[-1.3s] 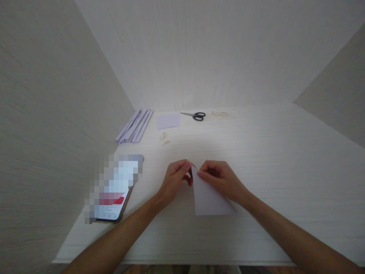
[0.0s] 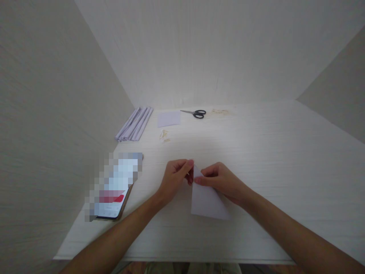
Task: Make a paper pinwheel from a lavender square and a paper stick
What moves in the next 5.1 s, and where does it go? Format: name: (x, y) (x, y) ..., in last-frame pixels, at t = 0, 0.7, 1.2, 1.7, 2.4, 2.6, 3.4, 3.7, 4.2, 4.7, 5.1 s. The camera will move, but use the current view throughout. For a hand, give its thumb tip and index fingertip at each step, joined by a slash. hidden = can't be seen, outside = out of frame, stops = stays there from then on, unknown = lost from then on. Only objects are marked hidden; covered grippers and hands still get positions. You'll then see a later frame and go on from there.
folded lavender paper square: (205, 199) (206, 200) (208, 202) (213, 207) (199, 182) (198, 169) (214, 161) stops
left hand: (195, 161)/(193, 176) (197, 164)/(195, 177) (202, 169)/(194, 178) (191, 159)/(180, 171) (185, 160)/(184, 170) (181, 157)/(181, 166) (192, 166)/(195, 173) stops
right hand: (194, 180)/(205, 188) (195, 183)/(206, 188) (193, 185)/(198, 190) (196, 191)/(207, 193) (197, 175)/(199, 178) (206, 163)/(206, 162) (228, 141)/(226, 138) (232, 140)/(231, 139) (233, 142)/(236, 140) stops

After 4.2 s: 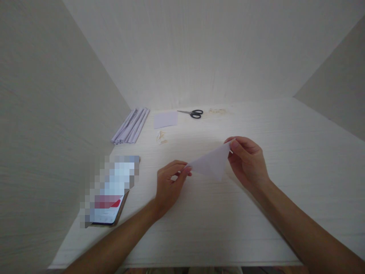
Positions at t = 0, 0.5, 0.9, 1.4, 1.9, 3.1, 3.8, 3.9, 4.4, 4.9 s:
right hand: (230, 142)/(233, 140) (232, 142)/(234, 140) (231, 142)/(234, 140) (231, 141)/(233, 142) (227, 141)/(228, 144) (227, 139)/(223, 142) (224, 141)/(225, 149) (224, 140)/(226, 148) (219, 144)/(222, 150) (220, 147)/(224, 153)

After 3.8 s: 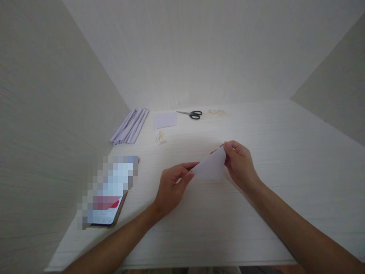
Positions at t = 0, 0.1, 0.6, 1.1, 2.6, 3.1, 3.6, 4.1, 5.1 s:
folded lavender paper square: (212, 166) (211, 166) (210, 169) (209, 167) (213, 171) (215, 169) (214, 173) (213, 176) (207, 174)
left hand: (194, 172)/(193, 182) (193, 171)/(191, 182) (188, 171)/(189, 180) (188, 169)/(188, 179) (207, 178)/(212, 178) (216, 179)/(219, 160) (220, 185)/(219, 160) unknown
right hand: (223, 141)/(224, 149) (222, 141)/(224, 149) (217, 144)/(220, 151) (219, 148)/(222, 154) (216, 152)/(218, 154) (217, 152)/(218, 154) (229, 161)/(219, 151) (219, 167)/(212, 154) (221, 167)/(213, 158)

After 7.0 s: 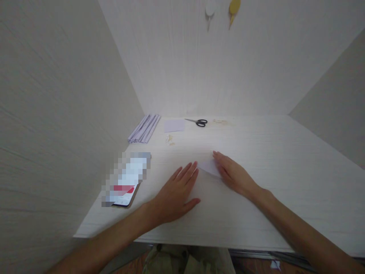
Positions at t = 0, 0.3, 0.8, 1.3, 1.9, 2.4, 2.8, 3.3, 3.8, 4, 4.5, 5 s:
folded lavender paper square: (209, 167) (209, 169) (212, 170) (213, 169) (204, 167) (197, 148) (199, 159) (198, 156) (184, 153) (186, 153) (197, 159) (198, 159)
left hand: (197, 199)/(199, 171) (214, 180)/(205, 160) (218, 185)/(210, 161) (213, 176)/(211, 167) (198, 162)/(193, 170) (192, 149)/(192, 152) (200, 159)/(198, 165) (201, 157)/(199, 161) (184, 150)/(188, 154) (187, 150)/(189, 153) (200, 157)/(195, 157) (201, 157)/(205, 158)
right hand: (218, 167)/(212, 156) (214, 169)/(211, 154) (217, 174)/(215, 158) (214, 177)/(212, 163) (209, 157)/(213, 158) (206, 152)/(210, 154) (205, 155)/(207, 163) (204, 153)/(204, 161) (198, 142)/(198, 146) (205, 130)/(205, 133) (201, 122)/(201, 122) (202, 126)/(202, 126)

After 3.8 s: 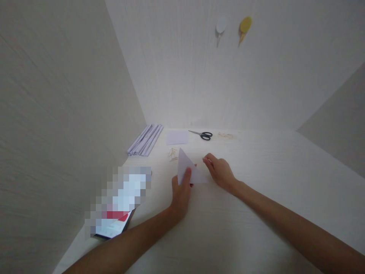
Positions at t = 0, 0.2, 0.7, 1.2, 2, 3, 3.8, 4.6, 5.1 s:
folded lavender paper square: (189, 170) (192, 169) (203, 176) (205, 178) (206, 157) (214, 164) stops
black-handled scissors: (202, 135) (202, 135) (202, 135) (204, 136) (248, 191) (235, 216) stops
left hand: (191, 169)/(193, 172) (194, 168)/(196, 171) (208, 177)/(202, 176) (211, 180)/(215, 180) (211, 167)/(209, 168) (216, 175)/(218, 175) (213, 180)/(217, 173) (214, 181)/(217, 174) (215, 179)/(218, 176)
right hand: (205, 158)/(205, 162) (212, 144)/(212, 147) (207, 135)/(207, 134) (208, 139)/(209, 139) (245, 196)/(237, 212) (239, 233)/(243, 250) (236, 234)/(244, 250) (231, 241)/(244, 250) (236, 234)/(246, 251)

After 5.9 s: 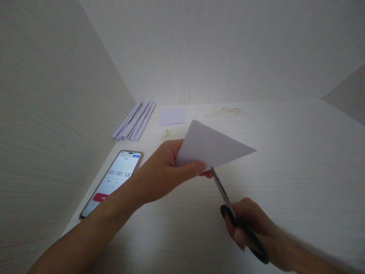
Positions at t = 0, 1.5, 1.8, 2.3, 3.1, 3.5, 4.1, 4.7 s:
folded lavender paper square: (208, 147) (212, 150) (210, 148) (209, 148) (209, 149) (209, 147) (196, 142) (201, 164)
black-handled scissors: (231, 211) (231, 210) (232, 209) (231, 208) (232, 208) (231, 207) (239, 186) (231, 117)
left hand: (209, 165)/(212, 162) (211, 168)/(214, 166) (213, 166)/(215, 165) (212, 165)/(215, 166) (212, 165)/(216, 166) (212, 164)/(215, 162) (204, 150)/(206, 153) (210, 173)/(204, 178)
right hand: (229, 232)/(239, 242) (233, 233)/(240, 240) (236, 234)/(240, 242) (235, 231)/(242, 243) (233, 229)/(242, 241) (235, 228)/(238, 238) (242, 200)/(234, 216) (233, 123)/(235, 123)

